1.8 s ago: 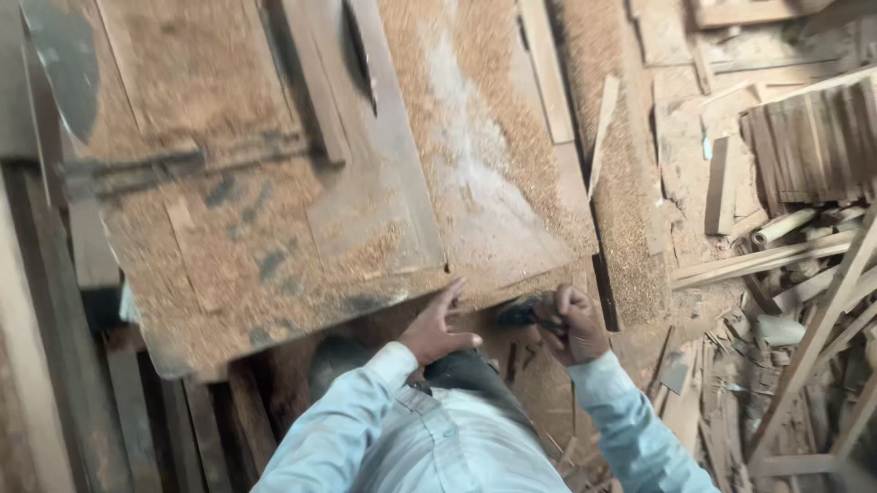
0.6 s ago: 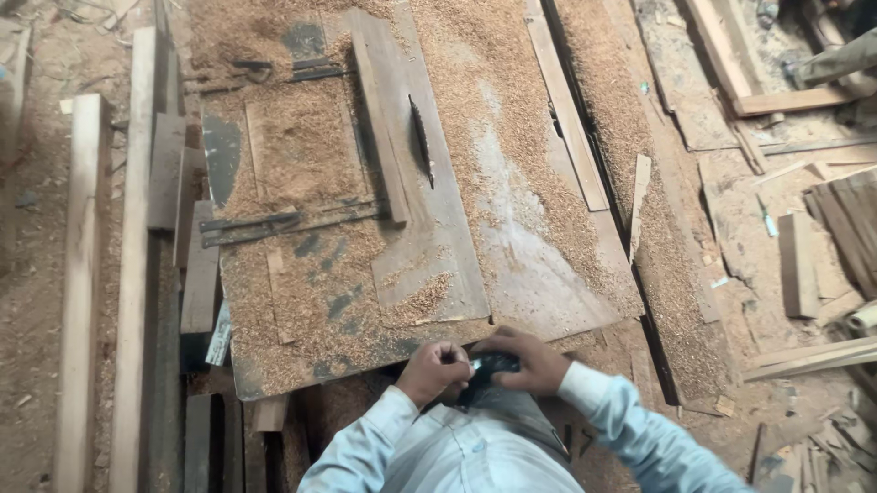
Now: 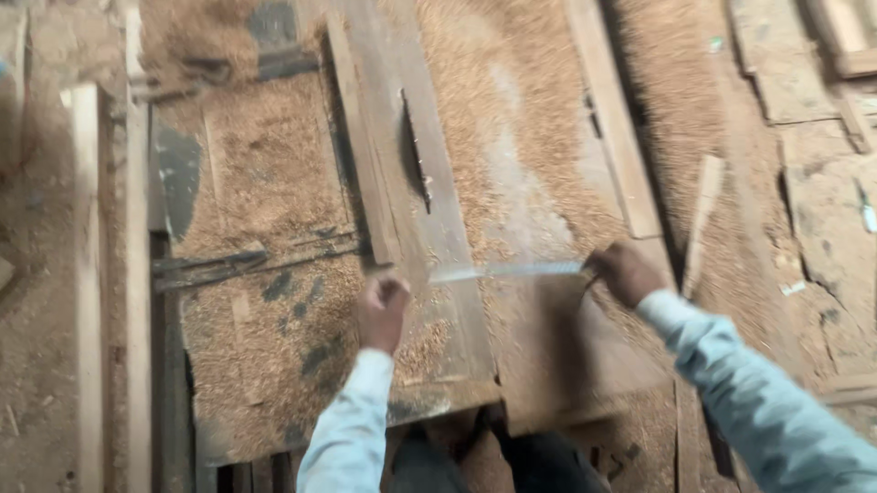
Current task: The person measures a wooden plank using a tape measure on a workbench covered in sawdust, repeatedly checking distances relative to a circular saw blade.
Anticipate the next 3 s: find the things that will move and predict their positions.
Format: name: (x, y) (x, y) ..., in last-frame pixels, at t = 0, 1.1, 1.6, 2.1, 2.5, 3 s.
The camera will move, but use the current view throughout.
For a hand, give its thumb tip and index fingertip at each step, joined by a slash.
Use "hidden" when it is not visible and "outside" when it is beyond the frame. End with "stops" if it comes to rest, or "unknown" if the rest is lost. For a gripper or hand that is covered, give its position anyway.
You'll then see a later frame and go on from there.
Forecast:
tape measure with black case: (600, 267) (540, 164) stops
long wooden saw fence: (360, 140) (376, 161) (378, 167) (374, 160) stops
left hand: (403, 283)/(400, 282) (402, 233)/(369, 204) stops
right hand: (594, 269)/(587, 265) (529, 166)/(535, 165) stops

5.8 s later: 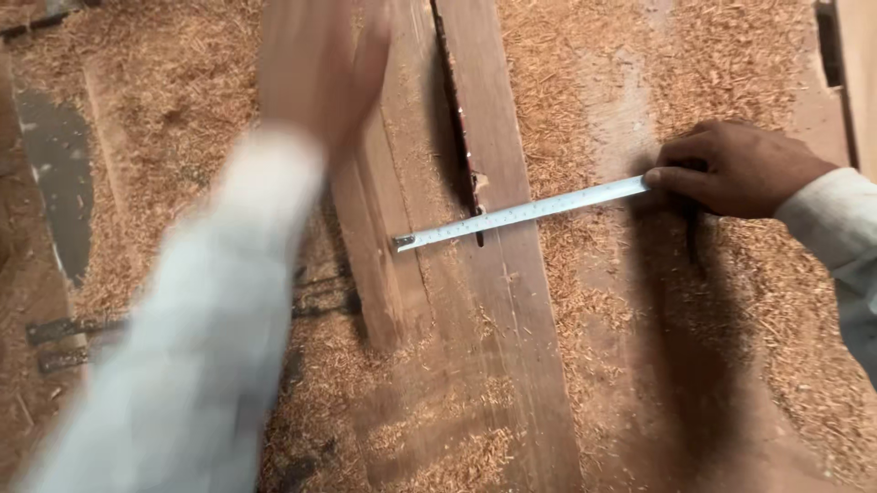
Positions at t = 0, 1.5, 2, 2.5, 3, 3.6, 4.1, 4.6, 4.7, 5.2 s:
tape measure with black case: (681, 181) (709, 191) (708, 193) (711, 190) (708, 189) (704, 188) stops
long wooden saw fence: (343, 171) (362, 198) (364, 204) (366, 206) (365, 208) (365, 213) (367, 219) stops
left hand: (378, 23)/outside (436, 342)/(364, 293) stops

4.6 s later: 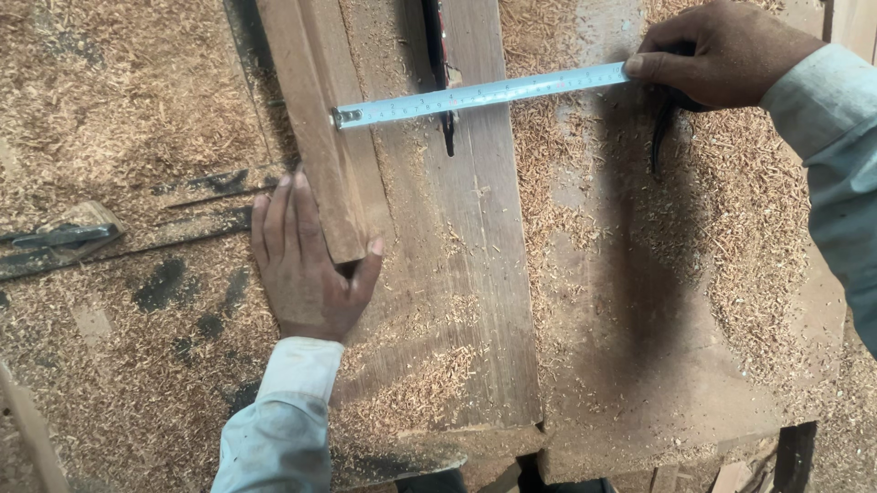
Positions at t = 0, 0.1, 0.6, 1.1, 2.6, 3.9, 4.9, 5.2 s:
tape measure with black case: (669, 71) (668, 71) (666, 72) (674, 61) (626, 248) (594, 274) (596, 268) (654, 111)
long wooden saw fence: (293, 44) (293, 44) (293, 44) (277, 0) outside stops
black metal clamp lever: (66, 236) (66, 236) (66, 236) (66, 236) (76, 217) hidden hidden hidden
left hand: (376, 239)/(299, 183) (376, 239)/(299, 183) (382, 239)/(295, 181) (379, 237)/(288, 174) (104, 211)/(25, 232) (45, 196)/outside (57, 163)/outside (174, 223)/(151, 149)
right hand: (637, 70)/(648, 69) (638, 69)/(649, 68) (631, 72)/(649, 76) (639, 65)/(647, 61) (638, 256)/(646, 221) (595, 277)/(606, 233) (597, 264)/(607, 227) (704, 68)/(715, 68)

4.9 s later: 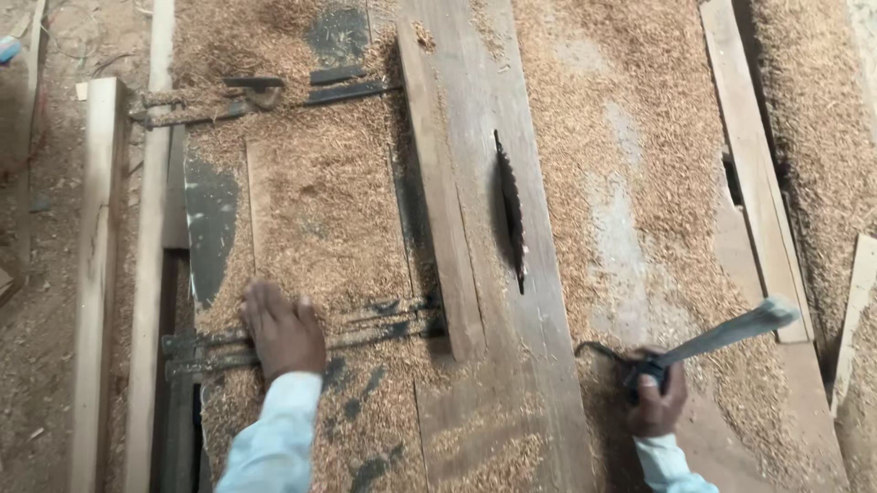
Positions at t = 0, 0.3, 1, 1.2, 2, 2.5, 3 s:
tape measure with black case: (647, 375) (658, 267) (654, 226) (641, 221) (640, 221) (641, 221) (653, 220)
left hand: (294, 298)/(255, 282) (343, 341)/(339, 293) (247, 118)/(206, 117) (256, 84)/(215, 88) (214, 133)/(211, 122) unknown
right hand: (647, 369)/(647, 345) (680, 241)/(688, 242) (636, 224)/(668, 215) (621, 218)/(655, 207) (621, 214)/(654, 208) (622, 214)/(657, 206) (628, 217)/(665, 207)

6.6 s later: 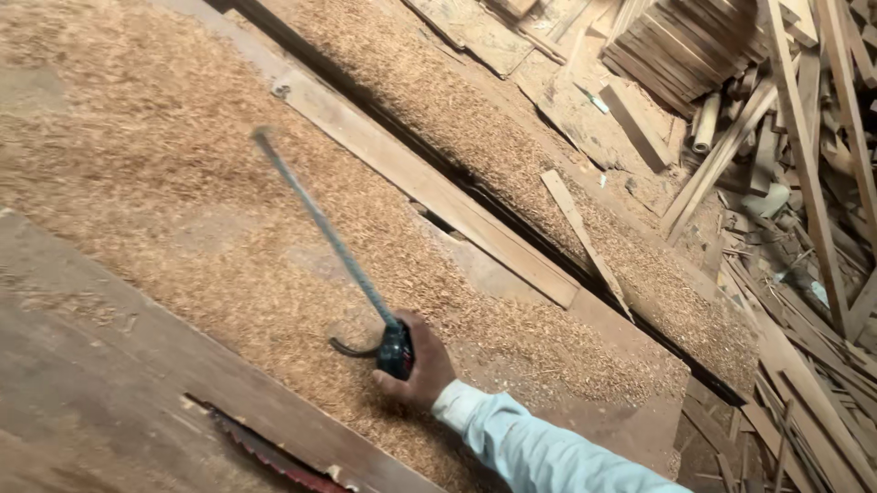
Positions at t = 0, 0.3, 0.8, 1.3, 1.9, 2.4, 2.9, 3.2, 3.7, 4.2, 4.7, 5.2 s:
tape measure with black case: (396, 349) (394, 337) (397, 338) (454, 342) (420, 338) (415, 334) (421, 319) (424, 315) (409, 316) (410, 334) (395, 357) (397, 359)
left hand: (93, 412)/(26, 433) outside outside outside outside outside outside outside outside stops
right hand: (373, 369)/(394, 313) (374, 368)/(397, 309) (391, 349)/(380, 321) (451, 362)/(441, 348) (421, 359)/(404, 347) (408, 358)/(402, 346) (411, 342)/(408, 338) (413, 338)/(414, 337) (399, 338)/(407, 334) (398, 351)/(397, 346) (378, 374)/(379, 361) (379, 378)/(388, 359)

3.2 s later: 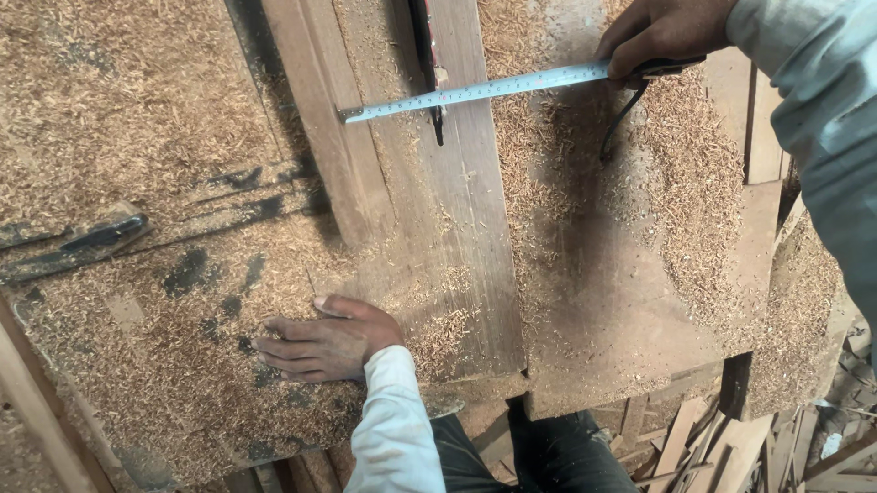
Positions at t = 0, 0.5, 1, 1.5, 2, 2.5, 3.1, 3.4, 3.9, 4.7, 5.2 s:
tape measure with black case: (647, 62) (626, 52) (622, 64) (603, 63) (602, 68) (605, 74) (605, 74) (602, 72) (711, 87) outside outside
left hand: (312, 297)/(263, 324) (312, 300)/(264, 325) (311, 298)/(262, 323) (310, 298)/(261, 324) (311, 300)/(264, 325) (311, 298)/(261, 324) (310, 297)/(262, 323) (310, 298)/(262, 323) (284, 286)/(225, 285) outside outside
right hand: (613, 76)/(604, 81) (596, 64)/(596, 74) (595, 69)/(588, 69) (577, 60)/(576, 57) (572, 66)/(586, 64) (574, 73)/(586, 72) (571, 73)/(595, 75) (571, 72)/(601, 74) (675, 82)/(686, 89) outside outside

